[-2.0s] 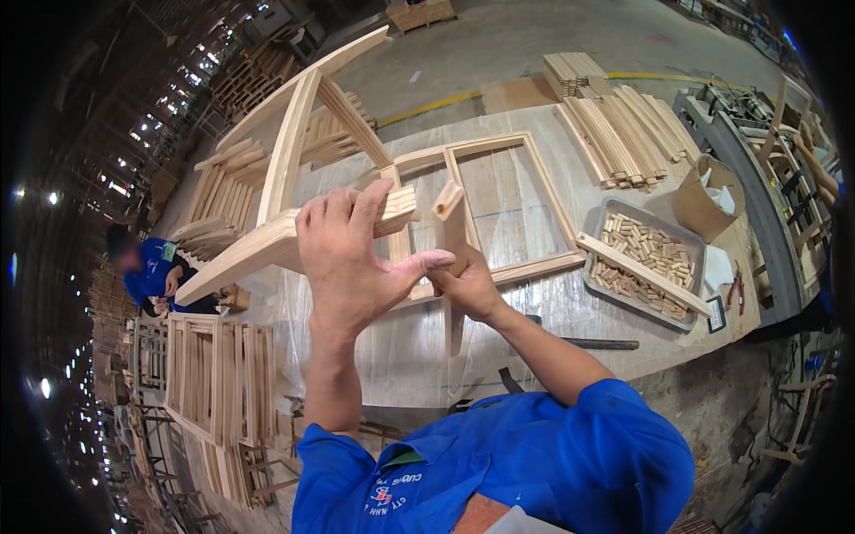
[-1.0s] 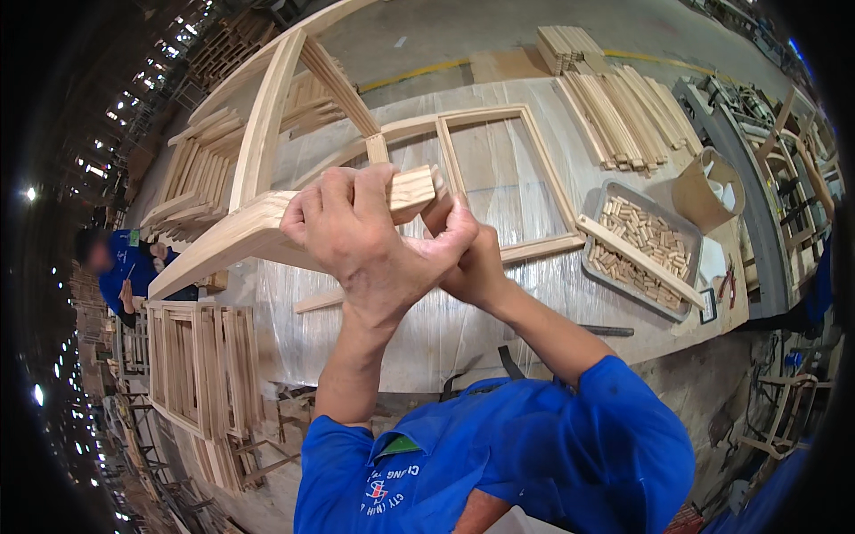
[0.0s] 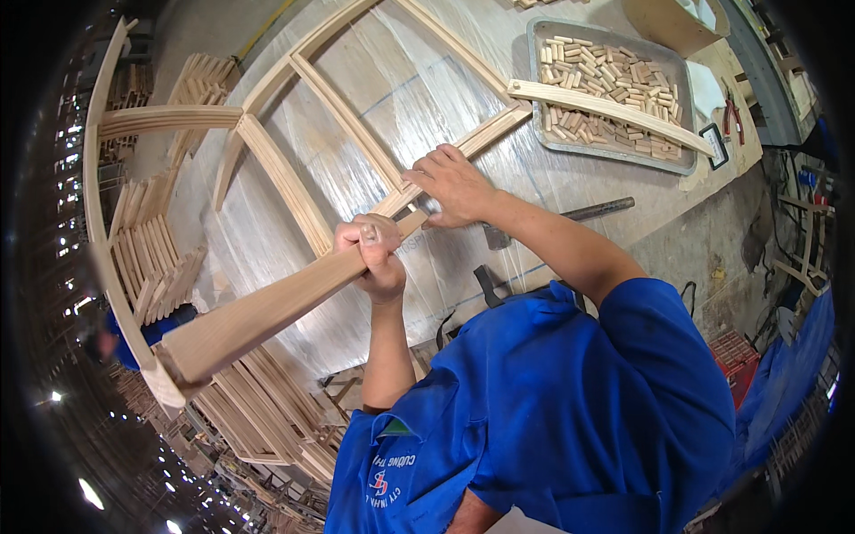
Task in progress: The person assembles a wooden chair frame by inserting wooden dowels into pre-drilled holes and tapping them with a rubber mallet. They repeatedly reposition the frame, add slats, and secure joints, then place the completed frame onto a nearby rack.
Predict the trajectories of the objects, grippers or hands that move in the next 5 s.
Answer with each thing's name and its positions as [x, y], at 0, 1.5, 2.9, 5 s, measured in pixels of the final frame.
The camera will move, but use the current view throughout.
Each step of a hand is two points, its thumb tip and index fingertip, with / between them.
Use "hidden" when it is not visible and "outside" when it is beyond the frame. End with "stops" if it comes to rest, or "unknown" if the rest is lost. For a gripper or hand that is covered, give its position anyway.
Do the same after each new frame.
curved wooden armrest slat: [301, 291] [308, 300] [292, 210] hidden
black rubber mallet: [554, 218] [554, 218] [499, 193] [599, 184]
left hand: [368, 230]/[375, 239] [372, 228]/[373, 238] [360, 194]/[363, 204] [172, 404]/[163, 391]
right hand: [430, 222]/[408, 174] [430, 217]/[408, 180] [485, 248]/[495, 229] [567, 197]/[577, 187]

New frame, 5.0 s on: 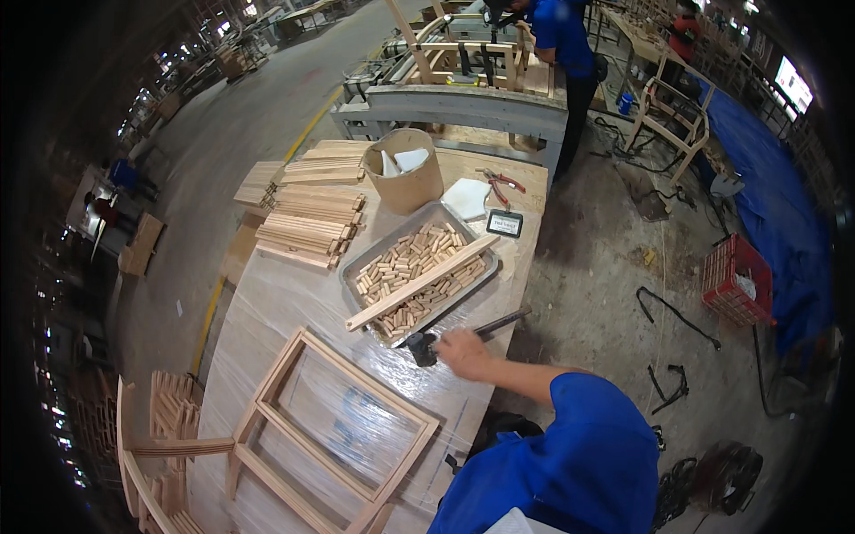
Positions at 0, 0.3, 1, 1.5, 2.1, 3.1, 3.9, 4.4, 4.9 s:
wooden chair frame: [281, 483] [279, 482] [259, 463] [257, 440] [258, 432] [259, 437] [234, 459] [239, 451] [252, 441]
curved wooden armrest slat: [422, 282] [422, 282] [422, 282] [422, 282] [422, 282] [297, 259] [250, 368] [253, 362] [233, 374]
right hand: [436, 365]/[438, 353] [406, 412]/[412, 404] [410, 458]/[420, 456] [407, 516]/[413, 513] [468, 354]/[469, 355] [283, 277]/[282, 276] [242, 372]/[239, 363] [252, 376]/[249, 369] [273, 393]/[253, 359]

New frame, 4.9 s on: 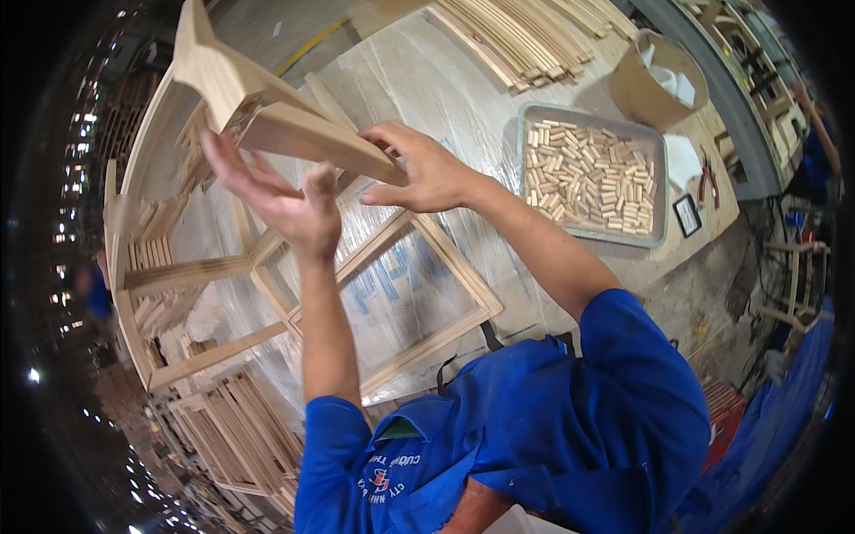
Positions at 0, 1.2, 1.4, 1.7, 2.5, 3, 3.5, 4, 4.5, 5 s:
curved wooden armrest slat: [325, 144] [336, 158] [334, 151] [344, 146] [344, 147] [354, 146] [349, 138] [346, 134] [355, 167] [355, 167]
black rubber mallet: [578, 269] [578, 269] [578, 269] [576, 273] [495, 206] hidden hidden [455, 85] [586, 274] [566, 241]
left hand: [344, 153]/[253, 116] [399, 144]/[396, 164] [400, 141]/[398, 158] [382, 115]/[380, 137] [384, 122]/[384, 148] [389, 119]/[386, 145] [391, 117]/[388, 137] [389, 124]/[381, 123] [309, 195]/[294, 175] [304, 303]/[311, 304]
right hand: [370, 201]/[368, 139] [427, 231]/[442, 199] [542, 263]/[548, 252] [586, 287]/[592, 277] [493, 209]/[495, 229] unknown

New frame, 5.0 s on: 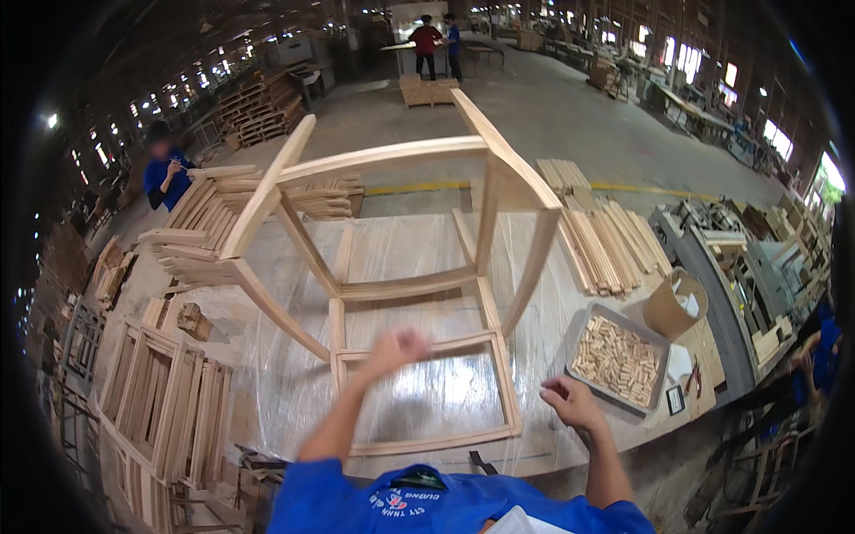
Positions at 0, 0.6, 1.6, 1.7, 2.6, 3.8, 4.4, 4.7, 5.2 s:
wooden chair frame: [407, 286] [399, 286] [447, 19] [640, 99] hidden hidden hidden [833, 290] [820, 261]
curved wooden armrest slat: [532, 274] [512, 302] [658, 351] [661, 376] [697, 447] [811, 397] hidden [824, 323] [810, 287]
left hand: [427, 338]/[423, 346] [415, 439]/[435, 453] [273, 309]/[276, 303] [163, 276]/[174, 249] unknown
right hand: [545, 397]/[549, 389] [389, 168]/[386, 150] unknown

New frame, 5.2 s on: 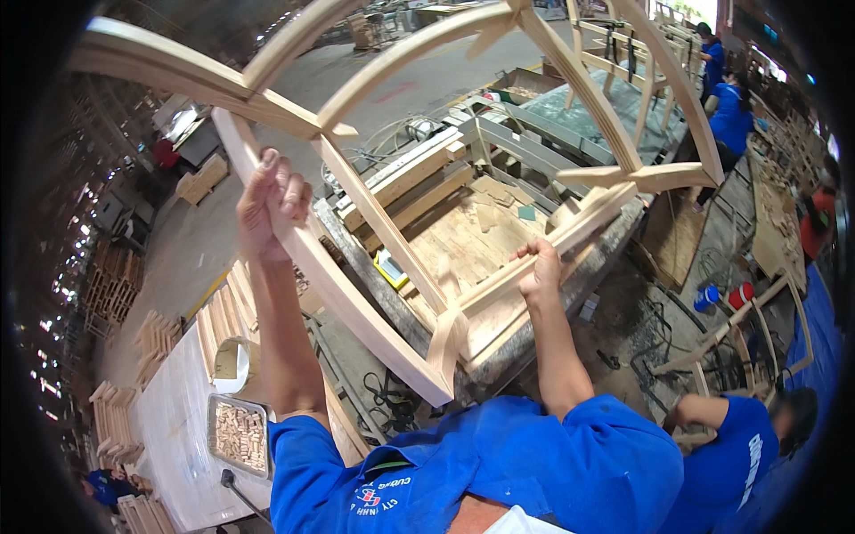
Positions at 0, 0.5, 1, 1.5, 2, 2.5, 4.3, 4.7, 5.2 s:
wooden chair frame: [421, 113] [433, 123] [431, 147] [433, 171] [432, 174] [440, 175] stops
curved wooden armrest slat: [675, 77] [564, 50] [536, 77] [516, 105] [505, 121] [505, 121] hidden hidden hidden
curved wooden armrest slat: [321, 274] [364, 205] [375, 190] [392, 187] [399, 201] [382, 224] hidden hidden hidden
left hand: [267, 157]/[273, 161] [317, 122]/[324, 125] [345, 141]/[347, 145] [369, 167]/[367, 174] [381, 193]/[373, 199] [424, 432]/[428, 430] outside outside [169, 514]/[173, 513]
right hand: [532, 241]/[534, 245] [513, 217]/[516, 221] [504, 222]/[509, 223] [500, 246]/[502, 247] [482, 226]/[502, 216] [411, 376]/[417, 378] outside [230, 529]/[228, 521] [193, 513]/[193, 507]

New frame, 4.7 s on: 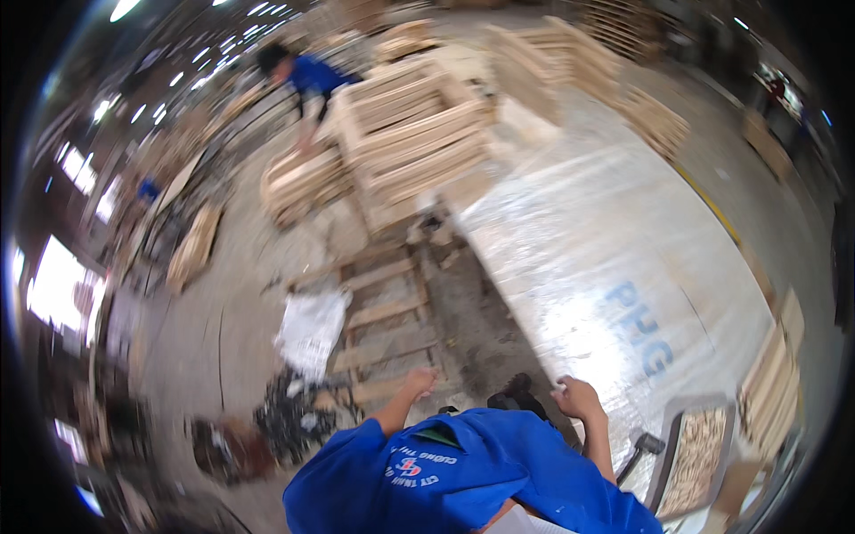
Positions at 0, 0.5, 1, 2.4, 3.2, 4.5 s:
H-shaped wooden leg frame: hidden hidden hidden [544, 22] [685, 180] [684, 306]
left hand: [444, 370]/[443, 378] [520, 209]/[517, 211] [535, 86]/[536, 91] [533, 44]/[531, 45] [572, 95]/[581, 90] [612, 311]/[627, 295]
right hand: [553, 396]/[561, 383] [561, 302]/[568, 295] [553, 220]/[563, 221] [549, 215]/[560, 211] [639, 262]/[635, 272] [677, 434]/[673, 435]

